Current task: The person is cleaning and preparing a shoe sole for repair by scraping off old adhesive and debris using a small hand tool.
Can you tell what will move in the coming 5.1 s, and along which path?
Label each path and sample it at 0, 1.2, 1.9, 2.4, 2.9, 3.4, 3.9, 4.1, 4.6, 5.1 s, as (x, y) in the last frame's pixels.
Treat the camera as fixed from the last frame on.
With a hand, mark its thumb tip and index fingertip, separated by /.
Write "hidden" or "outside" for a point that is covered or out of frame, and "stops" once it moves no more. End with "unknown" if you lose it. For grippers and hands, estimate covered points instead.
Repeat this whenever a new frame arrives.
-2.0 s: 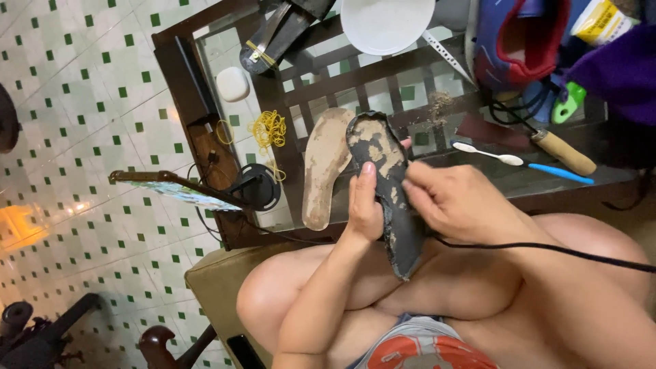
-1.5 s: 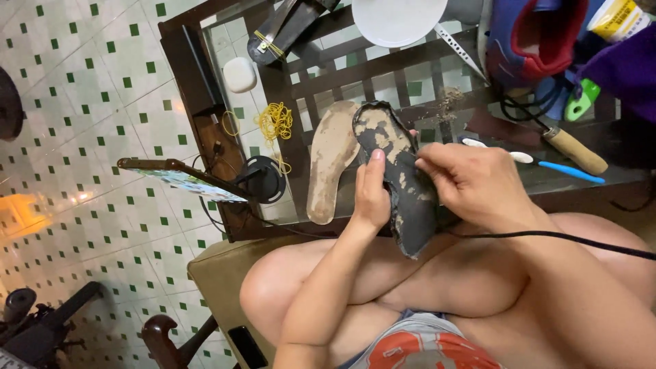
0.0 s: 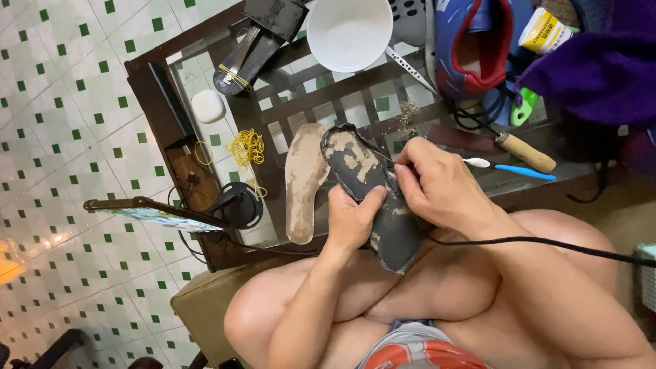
black insole with tan patches: (373, 197) (375, 202) (372, 205) (368, 205) (364, 210) (361, 215) stops
wooden-handled awl: (398, 166) (396, 172) (389, 171) (387, 169) (389, 175) (392, 182) (394, 181) (391, 185) (421, 175) (429, 174)
left hand: (381, 188)/(382, 191) (383, 193)/(388, 171) (380, 197)/(383, 167) (374, 197)/(384, 173) (369, 203)/(381, 163) (369, 215)/(391, 176) (387, 197)/(374, 174) (387, 195)/(377, 180) (375, 191)/(372, 189) (388, 192)/(372, 177)
right hand: (400, 170)/(404, 169) (403, 175)/(404, 176) (398, 179)/(403, 178) (395, 178)/(400, 177) (396, 182)/(402, 186) (404, 186)/(410, 191) (402, 185)/(407, 188) (398, 190)/(401, 194) (400, 179)/(411, 191) (398, 168)/(406, 183)

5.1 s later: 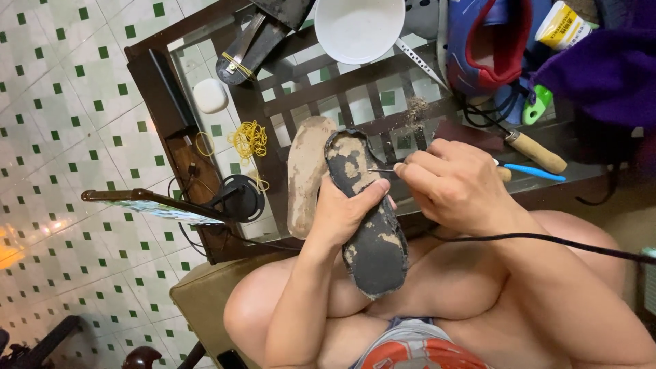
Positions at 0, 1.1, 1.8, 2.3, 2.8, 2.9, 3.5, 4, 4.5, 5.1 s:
black insole with tan patches: (367, 212) (370, 214) (370, 214) (378, 208) (380, 208) (381, 207) (374, 208) (374, 201) stops
wooden-handled awl: (441, 172) (442, 168) (441, 172) (431, 170) hidden hidden hidden hidden hidden (429, 234)
left hand: (396, 189)/(378, 173) (402, 183)/(378, 185) (402, 180)/(377, 185) (385, 182)/(385, 191) (392, 192)/(383, 200) (394, 190)/(387, 200) (393, 196)/(399, 186) (375, 203)/(392, 169) (369, 175)/(361, 184) (368, 176)/(370, 185)
right hand: (408, 165)/(415, 181) (411, 160)/(418, 177) (416, 169)/(423, 188) (391, 173)/(392, 170) (390, 180)/(406, 179) (389, 174)/(408, 176) (376, 188)/(393, 174) (392, 142)/(401, 130) (396, 177)/(390, 187) (390, 189)/(384, 196)

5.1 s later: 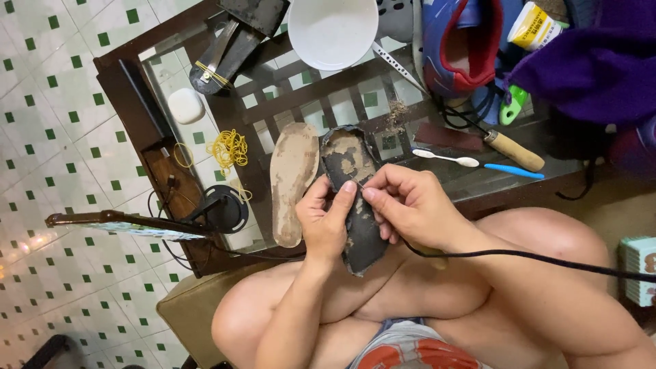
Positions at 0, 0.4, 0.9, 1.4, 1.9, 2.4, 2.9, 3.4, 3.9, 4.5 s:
black insole with tan patches: (355, 201) (356, 201) (356, 203) (358, 204) (375, 213) (363, 203) (359, 205) (353, 203) (349, 198) (343, 196)
wooden-handled awl: (412, 236) (412, 235) hidden hidden hidden hidden (441, 177) (533, 142) (521, 125) (519, 132)
left hand: (349, 181)/(352, 189) (354, 183)/(353, 197) (351, 181)/(352, 198) (354, 181)/(353, 197) (372, 189)/(372, 201) (360, 184)/(358, 193) (361, 193)/(365, 195) (348, 189)/(348, 187) (344, 184)/(342, 186) (339, 176)/(336, 185)
right hand: (372, 193)/(366, 200) (371, 190)/(365, 197) (371, 190)/(366, 198) (372, 193)/(370, 200) (379, 172)/(378, 184) (369, 169)/(367, 165) (367, 186)/(381, 187) (452, 118)/(466, 123) (474, 114)/(488, 95) (426, 110)/(436, 116)

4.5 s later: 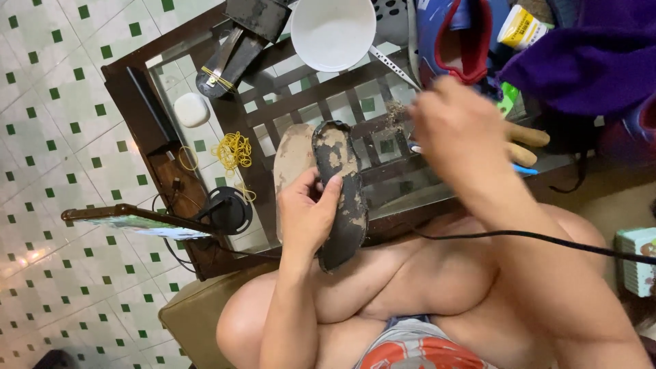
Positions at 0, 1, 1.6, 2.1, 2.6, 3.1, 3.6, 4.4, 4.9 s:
black insole with tan patches: (341, 196) (346, 202) (342, 211) (349, 216) (348, 218) (349, 222) stops
metal tweezers with perforated handle: (396, 69) (464, 137) (391, 200) (392, 202) (390, 202) (391, 197) (393, 197) (397, 189) (391, 194)
left hand: (337, 176)/(334, 185) (336, 185)/(339, 175) (333, 182)/(330, 197) (338, 188)/(336, 199) (337, 186)/(335, 199) (336, 187)/(335, 197) stops
right hand: (419, 110)/(429, 116) (434, 144)/(458, 133) (372, 200)/(368, 193) (366, 199)/(364, 196) (366, 198)/(362, 193) (368, 195)/(362, 189) (369, 199)/(363, 191) (378, 188)/(367, 178) (372, 195)/(363, 186)

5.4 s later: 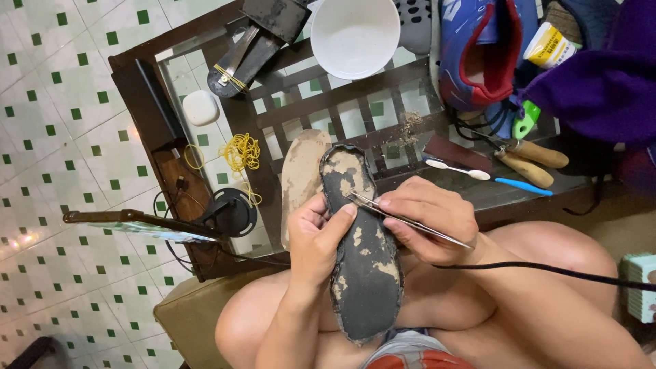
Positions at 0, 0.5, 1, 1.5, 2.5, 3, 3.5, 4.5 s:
metal tweezers with perforated handle: (412, 220) (411, 219) (410, 224) (408, 227) (410, 225) (418, 199) (408, 225) (409, 214)
right hand: (389, 221)/(379, 207) (389, 212)/(381, 204) (387, 219)/(378, 210) (388, 221)/(379, 213) (389, 221)/(379, 214) (402, 193)/(390, 186) (389, 221)/(375, 218) (389, 207)/(372, 204)

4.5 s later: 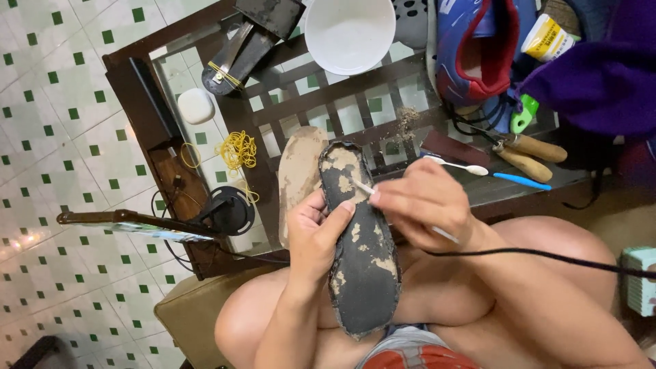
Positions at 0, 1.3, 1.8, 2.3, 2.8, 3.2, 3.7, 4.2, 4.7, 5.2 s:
black insole with tan patches: (361, 239) (359, 232) (356, 238) (357, 235) (355, 242) (352, 246) (358, 242) (364, 217) (367, 208) (365, 204)
metal tweezers with perforated handle: (406, 211) (401, 222) (404, 208) (400, 220) (414, 207) (408, 218) (414, 214) (415, 229) (415, 212) (419, 226)
left hand: (349, 200)/(346, 204) (349, 198)/(343, 208) (350, 198)/(337, 215) (348, 197)/(338, 211) (347, 200)/(333, 221) (343, 205)/(333, 220) (345, 205)/(340, 216) (345, 192)/(351, 193) (338, 192)/(345, 191) (332, 193)/(343, 188)
right hand: (386, 204)/(369, 201) (378, 214)/(367, 217) (383, 198)/(371, 198) (377, 214)/(366, 218) (390, 198)/(380, 199) (384, 209)/(374, 209) (391, 208)/(379, 206) (390, 223)/(381, 221) (396, 211)/(381, 202) (386, 225)/(378, 215)

